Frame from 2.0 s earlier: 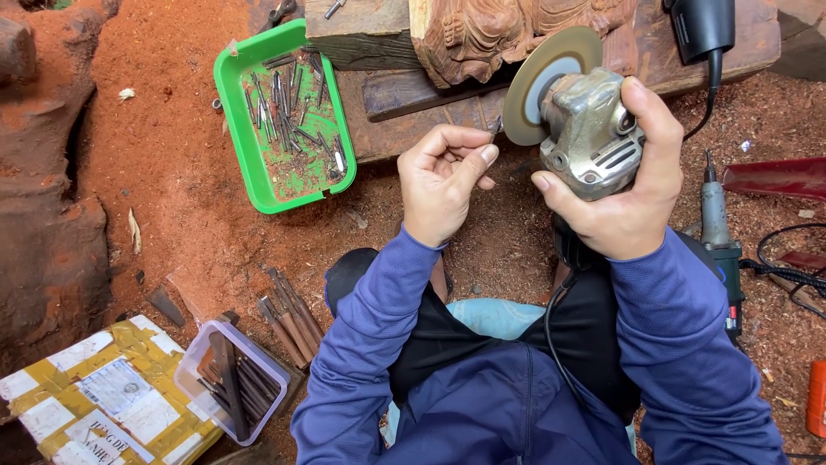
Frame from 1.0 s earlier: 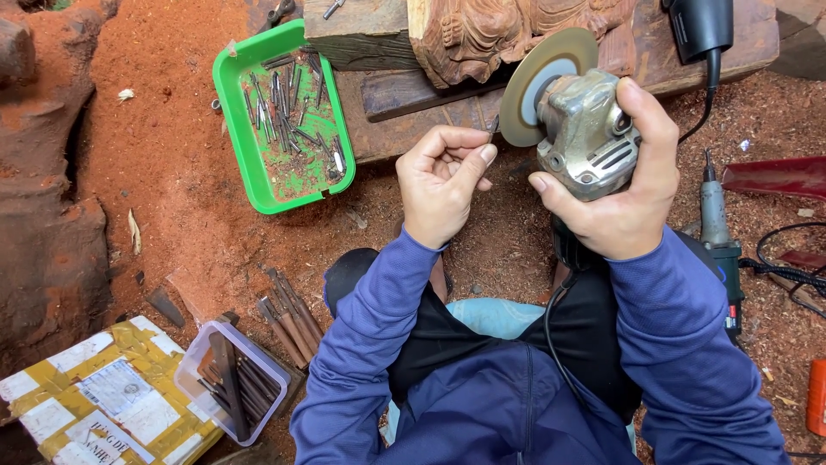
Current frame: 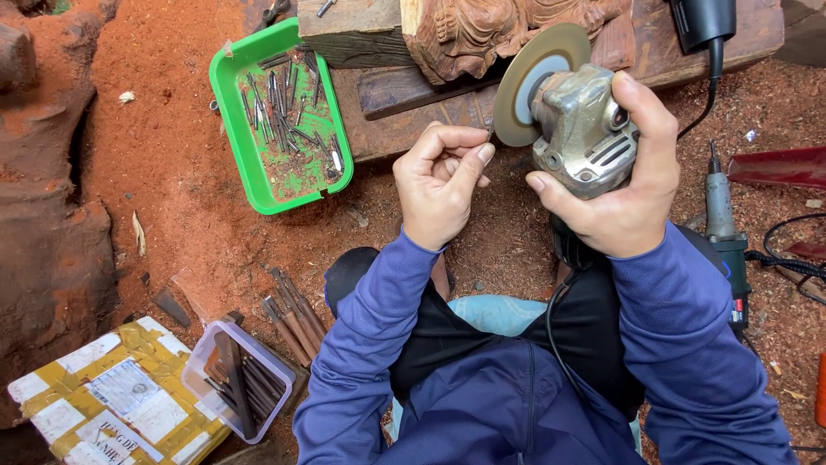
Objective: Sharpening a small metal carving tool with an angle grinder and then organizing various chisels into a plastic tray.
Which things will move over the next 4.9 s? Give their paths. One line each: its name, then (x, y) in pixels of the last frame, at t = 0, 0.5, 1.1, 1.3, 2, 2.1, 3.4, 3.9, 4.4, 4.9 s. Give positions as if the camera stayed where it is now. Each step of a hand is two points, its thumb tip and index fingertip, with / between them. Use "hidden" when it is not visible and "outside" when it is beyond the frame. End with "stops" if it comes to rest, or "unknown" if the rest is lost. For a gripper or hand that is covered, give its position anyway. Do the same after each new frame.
angle grinder with gold disc: (582, 133) (588, 129) (581, 131) (576, 132) (584, 129) (601, 124) (577, 135) stops
right hand: (535, 175)/(624, 85) (539, 169)/(632, 81) (532, 171)/(621, 84) (529, 174)/(616, 87) (537, 170)/(628, 79) (550, 161)/(652, 71) (530, 179)/(619, 92) stops

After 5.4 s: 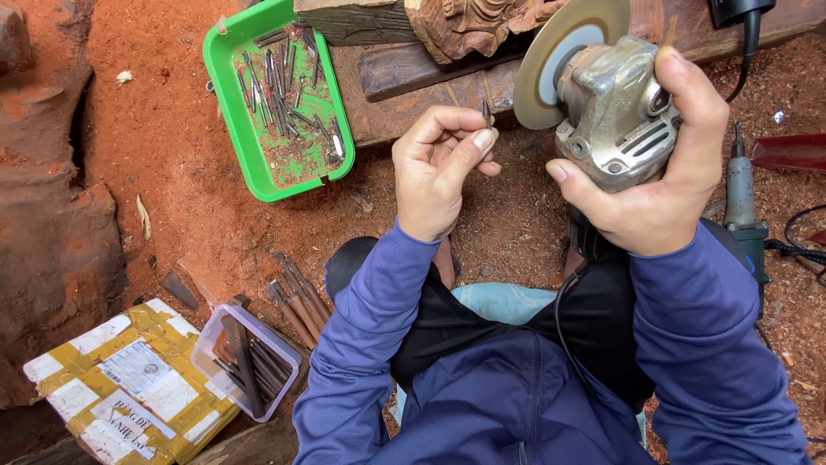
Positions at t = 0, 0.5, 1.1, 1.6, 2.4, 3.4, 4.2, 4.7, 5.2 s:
angle grinder with gold disc: (614, 115) (600, 120) (591, 123) (591, 125) (594, 122) (622, 111) (596, 122) stops
right hand: (555, 160)/(670, 65) (546, 168)/(650, 73) (539, 170)/(640, 77) (539, 172)/(640, 78) (540, 171)/(642, 75) (561, 160)/(681, 63) (539, 170)/(645, 75) stops

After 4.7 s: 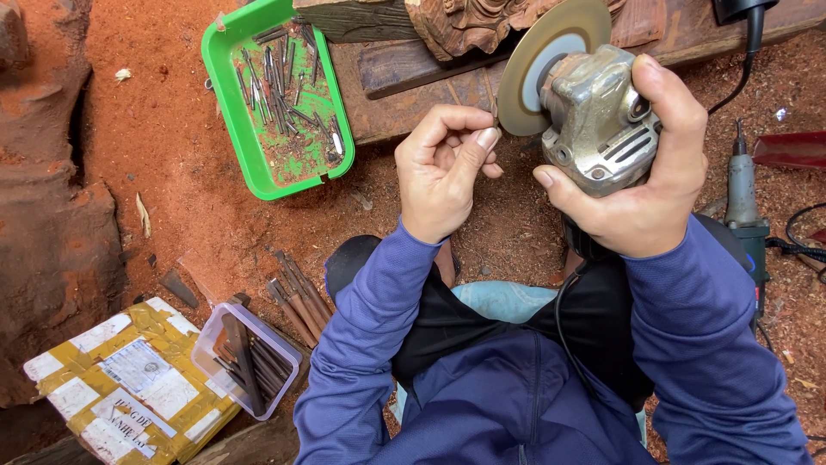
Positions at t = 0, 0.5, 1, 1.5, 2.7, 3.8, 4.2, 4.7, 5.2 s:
angle grinder with gold disc: (598, 120) (598, 120) (599, 118) (604, 117) (798, 142) outside outside outside outside
small metal carving bit: (496, 115) (496, 115) (496, 114) (496, 112) hidden hidden hidden hidden (749, 105)
left hand: (491, 132)/(489, 123) (493, 132)/(489, 125) (493, 133)/(489, 125) (491, 132)/(490, 123) (556, 188)/(562, 182) (568, 237)/(557, 249) unknown
right hand: (543, 170)/(648, 73) (542, 170)/(648, 73) (544, 169)/(649, 71) (548, 167)/(657, 67) (666, 222)/(711, 138) outside outside outside outside

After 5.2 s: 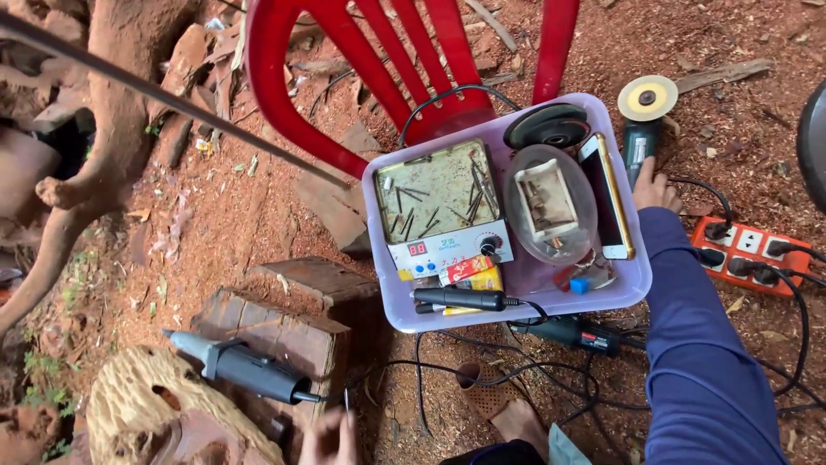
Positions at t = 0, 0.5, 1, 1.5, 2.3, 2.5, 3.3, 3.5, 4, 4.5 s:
angle grinder with gold disc: (643, 134) (648, 128) (655, 115) hidden hidden hidden hidden hidden hidden hidden
large dark die grinder with gray nose: (243, 367) (243, 367) (243, 367) (243, 367) (243, 367) (243, 367) (243, 367) (243, 367) (220, 365) outside
left hand: (349, 417)/(341, 412) (378, 224)/(375, 226) (376, 226)/(364, 219) outside outside outside outside outside outside outside
right hand: (641, 182)/(650, 157) (627, 170)/(636, 149) (627, 163)/(638, 167) (730, 293)/(716, 276) outside outside outside (274, 375)/(277, 370) (235, 393)/(243, 356) outside

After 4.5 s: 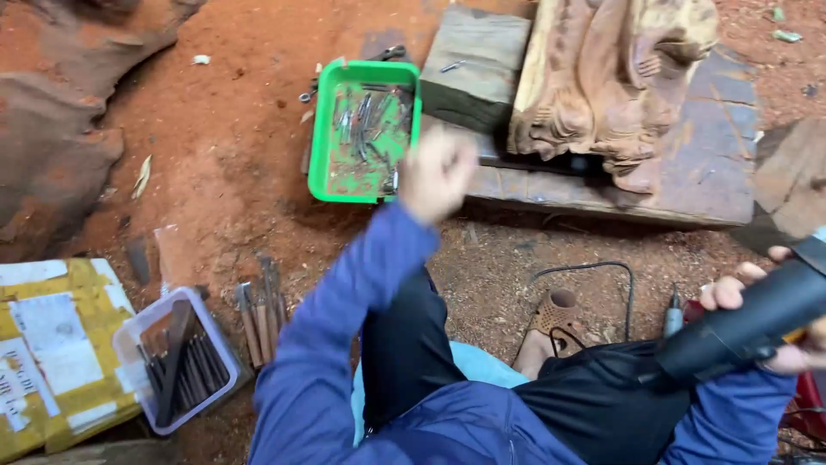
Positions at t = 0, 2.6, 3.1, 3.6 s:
green plastic tray of metal bits: (365, 132) (165, 367) (160, 377) (138, 367)
left hand: (468, 149)/(463, 162) (192, 403)/(196, 407) (182, 418)/(202, 414) (281, 314)/(290, 309)

